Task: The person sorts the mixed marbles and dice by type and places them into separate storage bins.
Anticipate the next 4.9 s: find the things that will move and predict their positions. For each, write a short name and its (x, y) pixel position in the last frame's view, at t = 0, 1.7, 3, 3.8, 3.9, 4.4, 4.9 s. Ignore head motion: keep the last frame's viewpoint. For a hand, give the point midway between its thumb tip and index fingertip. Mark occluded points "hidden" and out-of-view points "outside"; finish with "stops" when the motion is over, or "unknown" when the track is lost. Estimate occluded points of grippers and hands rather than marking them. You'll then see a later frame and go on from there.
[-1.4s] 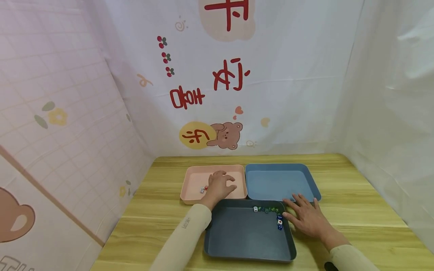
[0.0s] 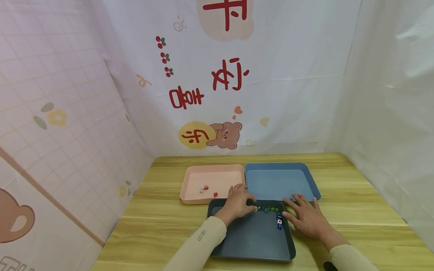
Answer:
white die: (256, 209) (254, 208) (257, 222) (258, 221) (258, 220) (252, 203) (227, 178)
left hand: (257, 207) (254, 210) (253, 210) (258, 224) (258, 222) (252, 205) (227, 181)

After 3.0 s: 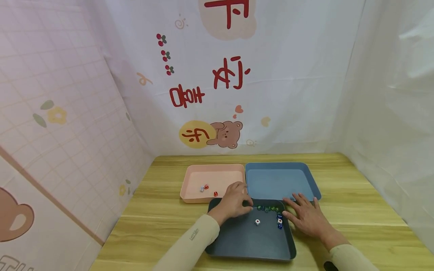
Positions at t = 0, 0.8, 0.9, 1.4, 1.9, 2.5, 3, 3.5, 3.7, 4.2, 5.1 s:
white die: (258, 222) (258, 220) (258, 219) (253, 203) (228, 178) (217, 177) (226, 172) stops
left hand: (253, 209) (259, 224) (259, 222) (253, 205) (228, 181) (216, 174) (210, 174) (209, 197) (209, 206) (210, 212) (209, 212)

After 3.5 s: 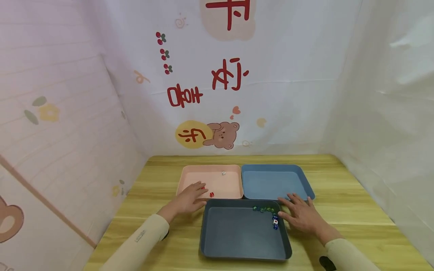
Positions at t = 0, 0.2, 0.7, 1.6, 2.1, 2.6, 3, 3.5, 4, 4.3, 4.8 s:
teal glass marble: (262, 210) (262, 210) (262, 210) (262, 210) (262, 210) (260, 208) (259, 207) (263, 197) (271, 187) (277, 182) (274, 180)
left hand: (206, 198) (206, 207) (207, 213) stops
right hand: (281, 207) (281, 207) (281, 206) (264, 210) (264, 211) (263, 212) (262, 211) (265, 202) (272, 191) (278, 184) (275, 183)

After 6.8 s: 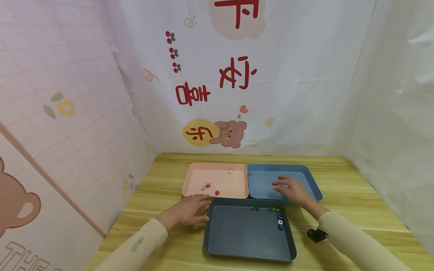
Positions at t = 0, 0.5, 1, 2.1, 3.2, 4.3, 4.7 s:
green glass marble: (271, 209) (271, 209) (271, 209) (271, 209) (265, 207) (268, 196) (271, 190)
right hand: (275, 187) (277, 196) (273, 208) (273, 213) (267, 210) (270, 197) (272, 193)

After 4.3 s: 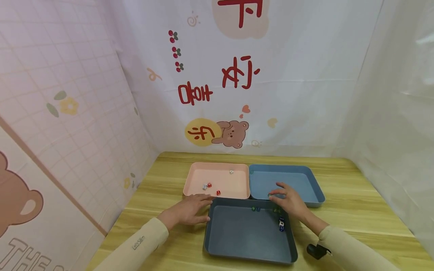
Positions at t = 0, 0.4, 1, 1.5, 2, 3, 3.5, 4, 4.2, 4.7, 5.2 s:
green glass marble: (269, 196) (272, 191) (278, 184) (282, 183) (278, 184) (262, 176) (253, 172) stops
right hand: (271, 198) (273, 194) (280, 187) (284, 185) (283, 181) (282, 184) (280, 188) (277, 193) (275, 195) (274, 202) (275, 209)

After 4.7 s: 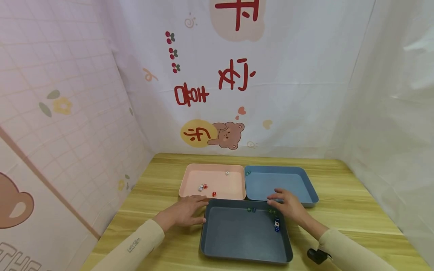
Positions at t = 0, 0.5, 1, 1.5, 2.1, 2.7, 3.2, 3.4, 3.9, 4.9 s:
green glass marble: (271, 211) (271, 211) (271, 211) (271, 212) (269, 211) (266, 208) (263, 204) (263, 202) (264, 194) (271, 184)
right hand: (270, 202) (271, 210) (272, 214) (273, 216) (270, 215) (267, 211) (264, 207) (264, 204) (265, 196) (273, 186)

